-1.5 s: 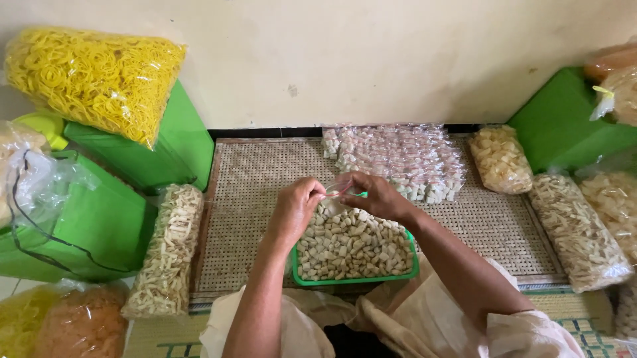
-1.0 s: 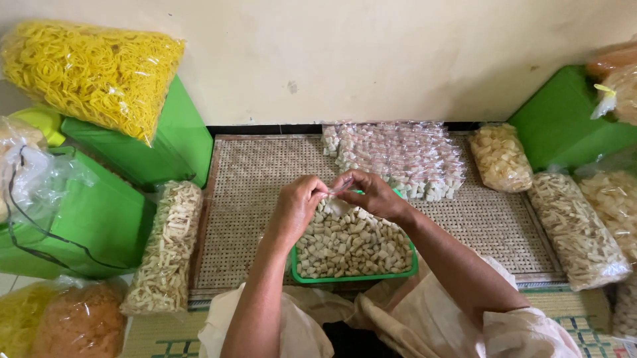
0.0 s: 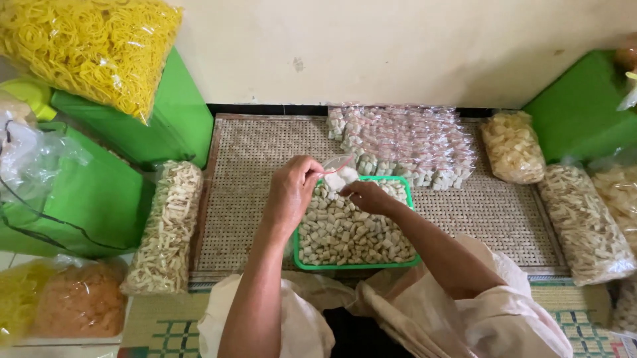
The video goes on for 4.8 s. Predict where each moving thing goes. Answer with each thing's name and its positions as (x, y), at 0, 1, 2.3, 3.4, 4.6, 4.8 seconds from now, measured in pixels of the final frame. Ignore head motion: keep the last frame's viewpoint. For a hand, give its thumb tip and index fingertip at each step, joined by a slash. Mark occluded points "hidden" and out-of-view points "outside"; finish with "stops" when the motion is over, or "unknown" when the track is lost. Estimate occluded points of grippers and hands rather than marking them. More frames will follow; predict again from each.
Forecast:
small clear zip bag with red strip: (339, 173) (334, 175) (335, 175) (335, 175) (348, 183) (351, 188)
small off-white snack piece: hidden hidden hidden hidden (387, 148) (364, 161)
left hand: (321, 174)/(322, 173) (315, 177)/(316, 177) (318, 178)/(318, 175) (317, 175)/(318, 176) (332, 182)/(331, 181) (334, 187)/(335, 186)
right hand: (352, 197)/(342, 192) (347, 210)/(343, 207) (335, 225)/(334, 218) (329, 229)/(329, 225) (388, 153)/(391, 139) (367, 168)/(370, 154)

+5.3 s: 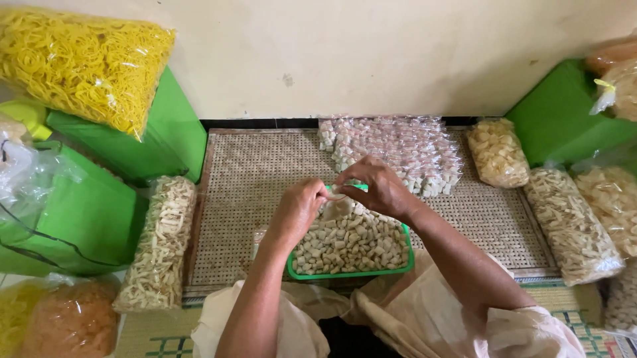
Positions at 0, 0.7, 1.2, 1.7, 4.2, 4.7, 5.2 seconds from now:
small clear zip bag with red strip: (336, 204) (338, 207) (338, 206) (341, 209) (335, 143) hidden hidden
right hand: (341, 190)/(338, 184) (339, 196)/(346, 196) (341, 205)/(341, 193) (342, 201)/(338, 189) (334, 149)/(333, 144) (328, 167)/(323, 166) (337, 172)/(332, 171)

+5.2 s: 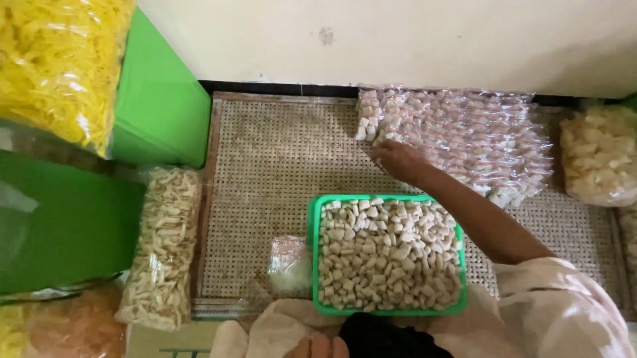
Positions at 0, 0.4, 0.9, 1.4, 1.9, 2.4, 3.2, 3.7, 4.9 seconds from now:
small clear zip bag with red strip: hidden hidden (293, 239) (290, 241) (290, 250) (390, 266) (437, 322) (431, 294) (411, 278)
left hand: (335, 331)/(333, 336) (266, 333)/(268, 308) (287, 256)/(289, 240) (295, 258)/(292, 246) (284, 251)/(283, 246) (386, 245)/(390, 238) (410, 303)/(408, 303) (409, 281)/(405, 284) (382, 278)/(382, 289)
right hand: (379, 161)/(372, 160) (480, 224)/(471, 218) outside/(554, 344) (556, 334)/(543, 316) (558, 339)/(543, 321) (524, 327)/(513, 318) (454, 325)/(451, 315) (450, 311)/(440, 300) (423, 244)/(419, 241)

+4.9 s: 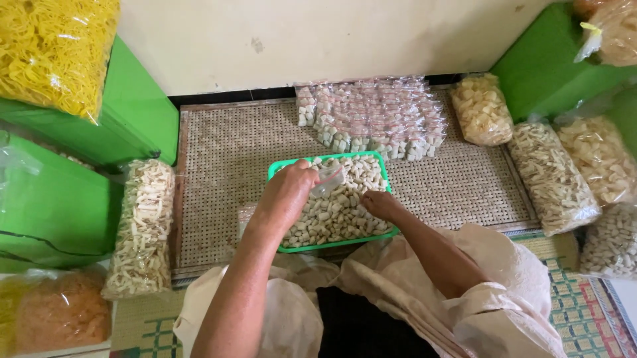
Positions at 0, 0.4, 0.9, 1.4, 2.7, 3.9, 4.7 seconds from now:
small clear zip bag with red strip: (327, 180) (327, 175) (339, 178) (337, 179) (328, 164) (316, 165) (313, 168)
small off-white snack piece: hidden (357, 207) (340, 160) hidden (326, 176) (312, 176) (310, 179)
left hand: (308, 184)/(308, 191) (308, 181)/(310, 185) (320, 180)/(323, 180) (318, 178)/(323, 175) (309, 169)/(305, 169) (293, 167)/(291, 174) (290, 170)/(289, 175)
right hand: (364, 201)/(362, 201) (360, 214)/(357, 206) (344, 162)/(346, 148) (341, 168)/(339, 165) (346, 188)/(346, 178) (344, 180)/(340, 179) (336, 199)/(330, 191)

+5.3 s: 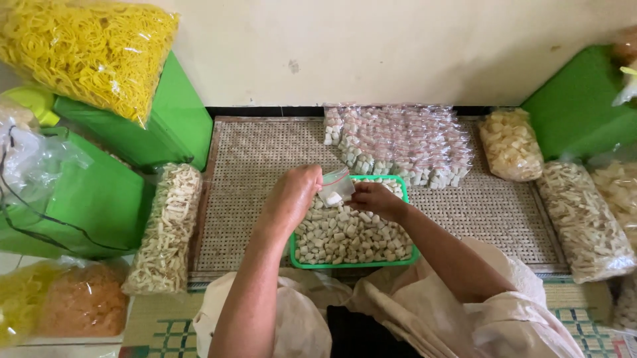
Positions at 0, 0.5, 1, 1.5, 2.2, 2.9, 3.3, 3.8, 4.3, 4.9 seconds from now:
small clear zip bag with red strip: (336, 188) (344, 194) (345, 199) (344, 201) (341, 203) (337, 202) (337, 198) (331, 182) stops
small off-white snack piece: hidden (360, 164) (343, 185) hidden hidden hidden hidden hidden hidden hidden
left hand: (315, 186)/(312, 192) (324, 193)/(320, 201) (327, 195)/(326, 199) (324, 193)/(328, 195) (324, 196)/(332, 197) (323, 196)/(329, 199) (324, 194)/(327, 197) (313, 180)/(311, 184) stops
right hand: (352, 197)/(347, 191) (363, 170)/(364, 153) (349, 189)/(349, 185) (358, 189)/(348, 192) (353, 202)/(346, 195) (347, 209)/(346, 202) (347, 204)/(342, 201) (372, 194)/(367, 191) (354, 206)/(351, 195) (354, 212)/(347, 205)

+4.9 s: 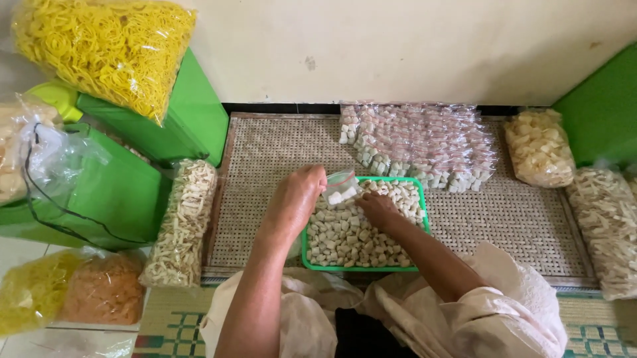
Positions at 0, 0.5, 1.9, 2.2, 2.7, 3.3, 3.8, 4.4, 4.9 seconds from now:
small clear zip bag with red strip: (340, 188) (342, 187) (355, 191) (355, 187) (345, 181) (339, 183) (341, 184) (344, 187) (354, 197)
left hand: (321, 187)/(320, 189) (320, 185)/(317, 191) (336, 191)/(332, 189) (335, 189)/(332, 188) (324, 184)/(321, 183) (319, 182)/(316, 185) (321, 183)/(316, 186) (324, 184)/(320, 190) (336, 194)/(332, 196)
right hand: (365, 213)/(359, 205) (357, 214)/(364, 204) (381, 175)/(378, 157) (360, 203)/(356, 190) (365, 176)/(360, 171) (353, 226)/(349, 218) (361, 226)/(357, 228) (359, 181)/(360, 168) (363, 184)/(360, 170)

